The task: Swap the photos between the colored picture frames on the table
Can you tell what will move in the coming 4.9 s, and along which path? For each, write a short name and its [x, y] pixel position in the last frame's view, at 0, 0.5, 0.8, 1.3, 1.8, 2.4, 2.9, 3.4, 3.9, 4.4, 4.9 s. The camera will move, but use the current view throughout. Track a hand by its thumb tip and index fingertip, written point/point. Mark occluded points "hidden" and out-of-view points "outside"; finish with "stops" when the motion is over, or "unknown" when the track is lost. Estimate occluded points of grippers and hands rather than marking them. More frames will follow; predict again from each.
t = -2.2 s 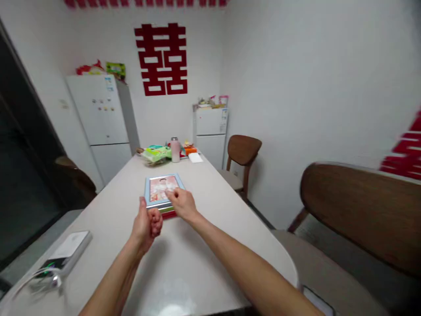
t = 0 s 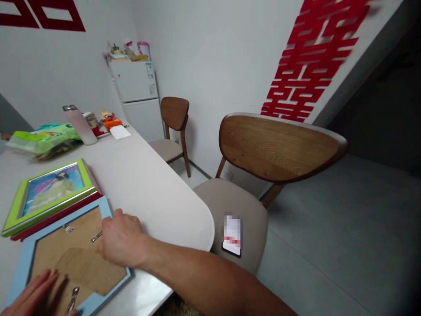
light blue picture frame: [66, 259] [70, 268] [70, 279] [63, 286] [60, 284] [63, 284] [65, 281] [63, 281] [53, 291] [86, 265] outside
brown backing board of the blue frame: [69, 259] [51, 275] [3, 315] outside outside outside outside outside hidden outside hidden
pink portrait photo with cream card back: hidden hidden hidden hidden hidden hidden hidden hidden [49, 291] [96, 257] [21, 293]
right hand: [100, 243]/[109, 227] [101, 239]/[101, 224] [104, 239]/[96, 236] [64, 267]/[62, 266] [21, 305]/[34, 304] [58, 243]/[60, 243] [69, 313]/outside [79, 280]/[72, 266] [40, 277]/[46, 255] [114, 229]/[112, 211] [57, 245]/[90, 202]

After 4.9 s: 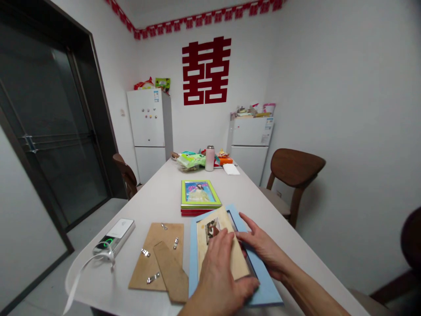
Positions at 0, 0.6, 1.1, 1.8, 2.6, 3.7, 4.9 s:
light blue picture frame: [225, 250] [227, 255] [224, 256] [224, 256] [224, 256] [224, 256] [243, 247]
brown backing board of the blue frame: [160, 256] [160, 256] [160, 256] [160, 256] [160, 256] [162, 255] [263, 247]
pink portrait photo with cream card back: [220, 243] [189, 249] [191, 249] [218, 244] [225, 248] [222, 252] hidden
left hand: [245, 277]/[232, 233] [172, 265]/[170, 249] [187, 277]/[185, 253] [203, 248]/[199, 233] [212, 287]/[216, 261] [153, 292]/[153, 260] [226, 275]/[217, 250]
right hand: [234, 230]/[239, 214] [245, 243]/[242, 228] [216, 241]/[213, 227] [232, 234]/[226, 221] [234, 232]/[229, 221] [176, 282]/[177, 255] [240, 267]/[239, 252]

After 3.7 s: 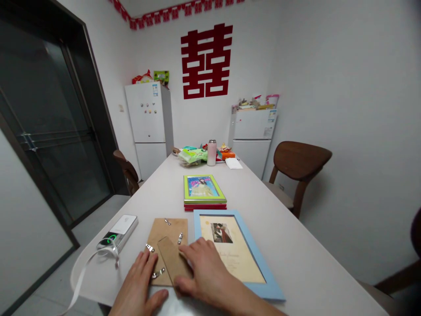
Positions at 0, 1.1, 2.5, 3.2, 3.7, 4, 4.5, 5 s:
light blue picture frame: [229, 248] [251, 242] [226, 241] [221, 242] stops
brown backing board of the blue frame: [167, 251] [275, 242] [232, 233] [223, 237] stops
left hand: [159, 286]/[158, 255] [233, 269]/[223, 245] [226, 291]/[216, 265] [222, 292]/[217, 279] [219, 293]/[215, 280] stops
right hand: [182, 277]/[182, 250] [247, 261]/[245, 246] [241, 234]/[231, 231] [214, 245]/[206, 247] [214, 249]/[202, 249] [234, 265]/[217, 264] [233, 281]/[219, 266] [211, 214]/[212, 216]

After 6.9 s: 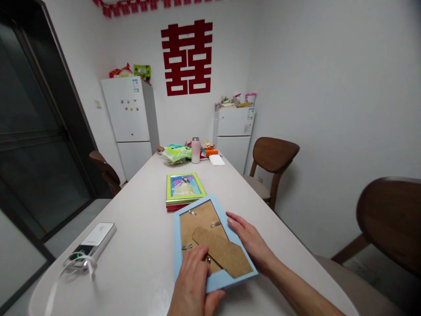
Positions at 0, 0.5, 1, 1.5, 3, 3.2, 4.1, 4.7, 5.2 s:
light blue picture frame: [207, 241] [204, 258] [203, 256] [204, 248] [254, 218] [250, 217] stops
brown backing board of the blue frame: [207, 240] [203, 257] [203, 255] [203, 247] hidden hidden hidden hidden hidden
lime green picture frame: [184, 187] [184, 187] [184, 187] [184, 187] [184, 187] [184, 187] [183, 214] [195, 263] [193, 261]
blue photo of a woman in a gown with cream card back: [184, 186] [184, 186] [184, 186] [184, 186] [184, 186] [184, 186] [186, 210] hidden hidden
left hand: [218, 292]/[213, 277] [220, 310]/[212, 285] [212, 292]/[212, 282] [216, 299]/[209, 283] [243, 251]/[234, 229] [228, 243]/[218, 221] [180, 231]/[178, 220] unknown

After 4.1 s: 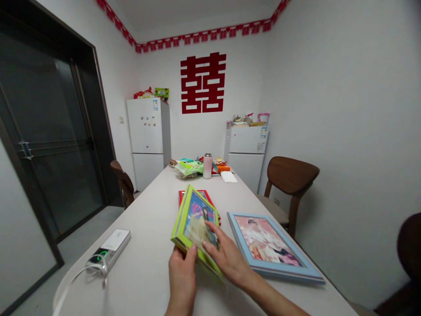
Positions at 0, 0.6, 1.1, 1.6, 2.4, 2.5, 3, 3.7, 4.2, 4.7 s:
lime green picture frame: [197, 228] [208, 282] [205, 280] stops
brown backing board of the green frame: hidden [207, 281] [205, 277] [205, 275] stops
right hand: [205, 244]/[204, 225] [230, 272]/[222, 246] [231, 275]/[221, 260] [224, 265]/[217, 261] [185, 276]/[185, 280] [185, 272]/[183, 277] [203, 284]/[191, 280] [203, 285]/[197, 283] [198, 243]/[196, 245] [198, 249]/[194, 241]

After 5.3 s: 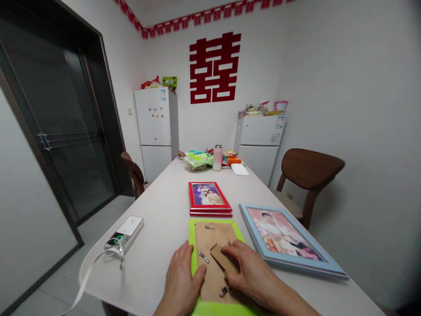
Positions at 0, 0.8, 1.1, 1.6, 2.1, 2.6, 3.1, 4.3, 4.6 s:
lime green picture frame: [220, 265] [219, 264] [221, 263] [227, 262] [232, 259] [227, 264] stops
brown backing board of the green frame: [218, 261] [163, 260] [167, 262] [164, 259] stops
blue photo of a woman in a gown with cream card back: hidden [219, 261] [221, 261] [226, 261] [221, 247] [184, 258] [187, 260] [228, 263] [225, 261]
left hand: [200, 266]/[194, 246] [153, 251]/[152, 243] [153, 260]/[150, 242] [202, 288]/[201, 261] [236, 286]/[243, 249] [162, 271]/[161, 251] [170, 276]/[168, 258] [206, 288]/[203, 258] [212, 302]/[206, 266]
right hand: [231, 271]/[222, 259] [232, 263]/[227, 253] [238, 264]/[235, 246] [249, 255]/[247, 230] [242, 240]/[244, 220] [247, 257]/[240, 241] [216, 250]/[212, 236] [237, 245]/[227, 229] [232, 240]/[224, 232]

